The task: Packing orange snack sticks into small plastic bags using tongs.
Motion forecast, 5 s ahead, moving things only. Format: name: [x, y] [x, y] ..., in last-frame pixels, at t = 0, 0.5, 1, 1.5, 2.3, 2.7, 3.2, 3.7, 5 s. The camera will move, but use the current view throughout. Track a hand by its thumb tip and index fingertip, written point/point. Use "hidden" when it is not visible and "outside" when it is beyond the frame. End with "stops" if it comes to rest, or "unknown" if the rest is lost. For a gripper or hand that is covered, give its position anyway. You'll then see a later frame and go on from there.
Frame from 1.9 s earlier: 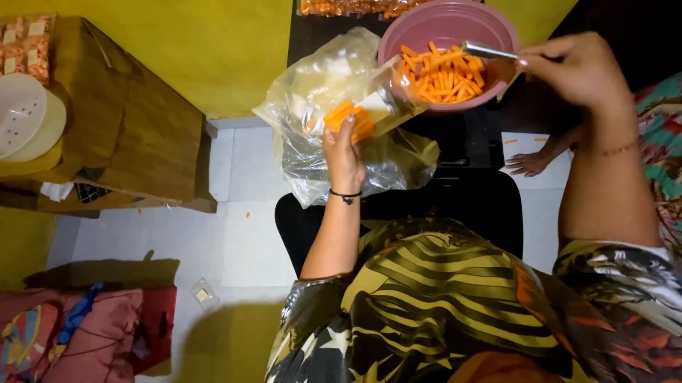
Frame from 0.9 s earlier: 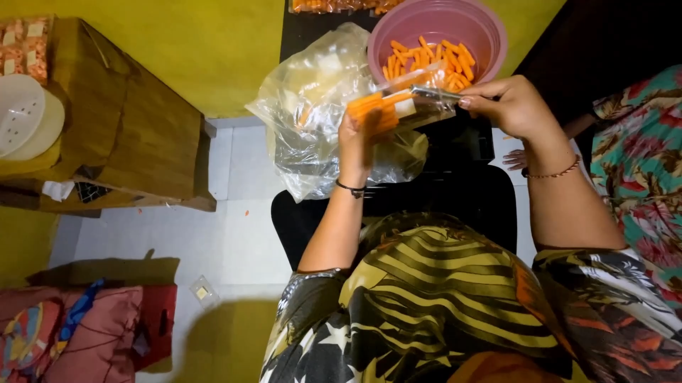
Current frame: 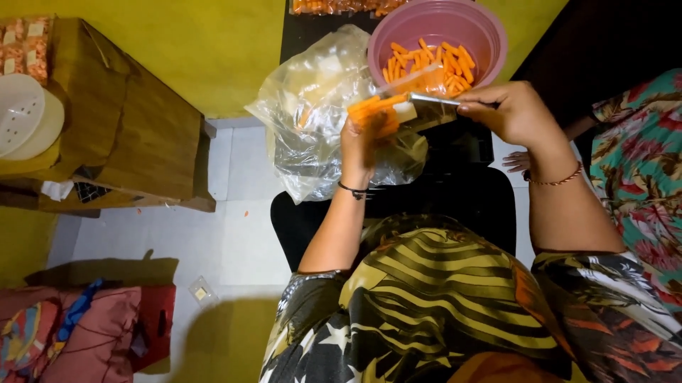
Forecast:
metal tongs: [439, 101] [436, 105] [438, 108] [472, 47] [437, 33] [490, 37] [462, 70] [439, 79] [437, 104]
small clear bag of orange sticks: [393, 105] [398, 110] [399, 110] [351, 99] [353, 103] [360, 96] [373, 95] [373, 92] [394, 111]
orange snack stick: hidden hidden hidden hidden hidden [448, 38] [422, 72] [398, 82] [383, 112]
left hand: [382, 111]/[374, 107] [389, 120]/[378, 109] [391, 116]/[380, 109] [333, 110]/[324, 106] [337, 116]/[335, 114] [350, 113]/[343, 106] [364, 112]/[356, 104] [364, 109]/[354, 107] [384, 115]/[377, 99]
right hand: [463, 112]/[459, 101] [457, 119]/[448, 108] [457, 119]/[447, 106] [495, 55]/[503, 36] [443, 33]/[468, 35] [516, 54]/[516, 41] [484, 89]/[482, 74] [460, 92]/[456, 87] [461, 111]/[450, 96]

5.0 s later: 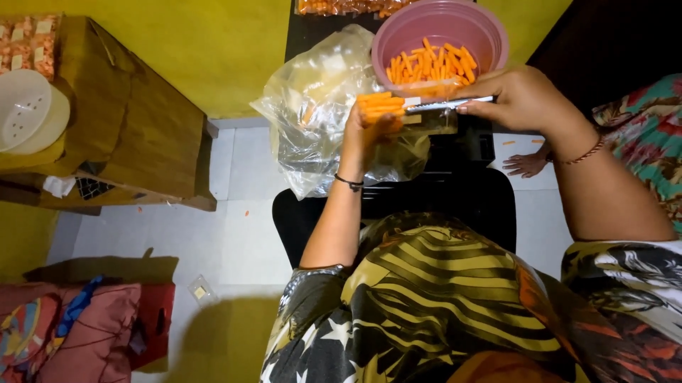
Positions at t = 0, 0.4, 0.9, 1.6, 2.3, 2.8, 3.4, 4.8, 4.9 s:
metal tongs: [443, 104] [452, 95] [443, 105] [438, 96] [434, 97] [479, 55] [445, 54] [473, 102] [469, 102]
small clear bag of orange sticks: [401, 111] [398, 107] [400, 109] [406, 111] [402, 114] [356, 104] [357, 103] [394, 110] [394, 111]
left hand: [391, 114]/[384, 100] [386, 111]/[377, 104] [391, 114]/[384, 103] [396, 116]/[391, 107] [388, 118]/[386, 111] [346, 118]/[336, 114] [348, 121]/[335, 122] [379, 123]/[370, 103] [380, 125]/[372, 104]
right hand: [467, 111]/[456, 97] [475, 104]/[471, 86] [462, 111]/[454, 96] [460, 100]/[459, 87] [455, 102]/[454, 88] [490, 57]/[495, 43] [456, 54]/[465, 46] [496, 110]/[482, 93] [491, 110]/[481, 95]

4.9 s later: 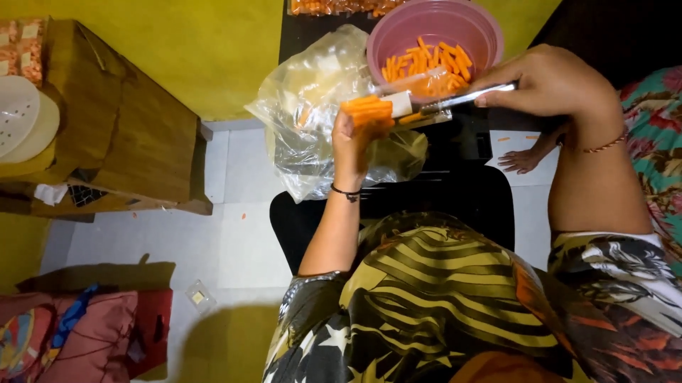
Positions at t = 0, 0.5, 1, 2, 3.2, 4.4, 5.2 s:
metal tongs: [465, 97] [468, 93] [467, 88] [444, 37] [454, 57] [456, 90] [449, 93]
small clear bag of orange sticks: [389, 107] [386, 106] [382, 108] [359, 100] [358, 101] [380, 111] [381, 111]
orange snack stick: [410, 118] [407, 113] [403, 117] [376, 109] [377, 111] [395, 124] [396, 124]
orange snack stick: hidden hidden hidden hidden [421, 59] [405, 108] [400, 112]
left hand: [375, 122]/[366, 101] [367, 119]/[362, 107] [364, 121]/[360, 106] [344, 117]/[333, 104] [344, 117]/[332, 101] [364, 122]/[358, 111] [366, 119]/[360, 112]
right hand: [486, 104]/[476, 90] [490, 100]/[480, 85] [489, 95]/[477, 79] [448, 35]/[464, 27] [472, 59]/[472, 47] [474, 90]/[466, 74] [468, 95]/[461, 76]

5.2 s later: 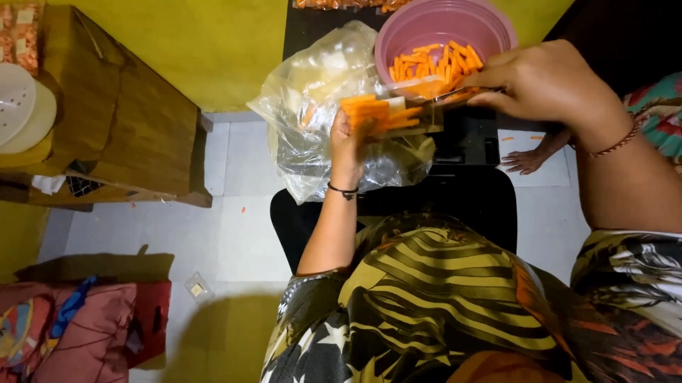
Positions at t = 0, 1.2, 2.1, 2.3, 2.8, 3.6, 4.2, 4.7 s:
metal tongs: [458, 95] [469, 54] [440, 85] [441, 84] [444, 93] [472, 54] [456, 43] [472, 42]
small clear bag of orange sticks: [388, 111] [366, 103] [377, 103] [377, 104] [381, 108] [370, 99] [375, 103] [369, 101]
orange snack stick: hidden [439, 51] [405, 92] [404, 92] [396, 105] hidden hidden hidden
left hand: [372, 119]/[366, 111] [351, 118]/[342, 104] [362, 114]/[355, 105] [362, 114]/[356, 103] [366, 115]/[360, 107] [354, 115]/[343, 108] [357, 116]/[345, 105] [351, 118]/[332, 108]
right hand: [478, 97]/[472, 78] [504, 60]/[502, 41] [483, 81]/[476, 65] [483, 84]/[480, 65] [465, 98]/[464, 81] [497, 59]/[500, 41] [473, 49]/[463, 35] [492, 47]/[485, 32]

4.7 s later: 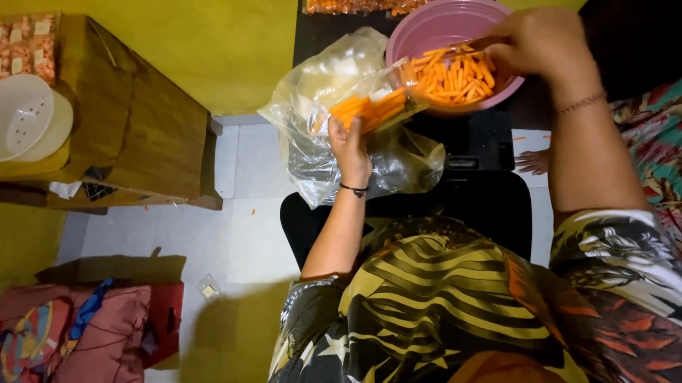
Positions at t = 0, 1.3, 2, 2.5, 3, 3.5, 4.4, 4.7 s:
metal tongs: [477, 45] [462, 102] [463, 102] [456, 95] [462, 94] [456, 93] [444, 97] [448, 98]
small clear bag of orange sticks: [374, 103] [383, 104] [387, 109] [384, 108] [380, 104] [384, 108] [388, 112] [387, 113]
orange snack stick: [435, 60] [408, 100] [409, 104] [403, 103] [398, 98] [403, 101] hidden hidden
left hand: [355, 121]/[337, 110] [366, 115]/[358, 119] [370, 120]/[357, 104] [366, 119]/[360, 110] [364, 118]/[358, 114] [367, 118]/[361, 112] [372, 122]/[351, 107] [371, 122]/[358, 106]
right hand: [499, 49]/[491, 34] [478, 109]/[480, 93] [481, 106]/[476, 87] [480, 100]/[477, 83] [489, 101]/[484, 78] [478, 98]/[472, 81] [461, 105]/[450, 91] [471, 102]/[459, 86]

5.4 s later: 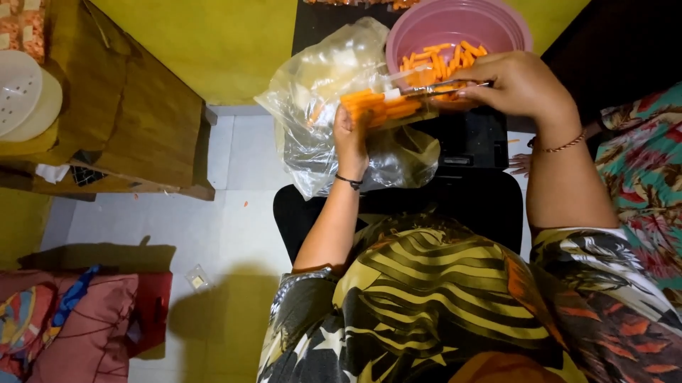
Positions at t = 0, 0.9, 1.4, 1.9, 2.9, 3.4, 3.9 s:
metal tongs: [441, 88] [471, 40] [458, 42] [503, 40] [459, 68] [456, 71] [451, 70]
orange snack stick: hidden hidden hidden [455, 46] [409, 85] [407, 85] [400, 85]
right hand: [466, 93]/[455, 78] [499, 39]/[497, 28] [473, 42]/[471, 29] [538, 34]/[517, 24] [492, 68]/[477, 52] [488, 74]/[468, 55] [485, 71]/[466, 57]

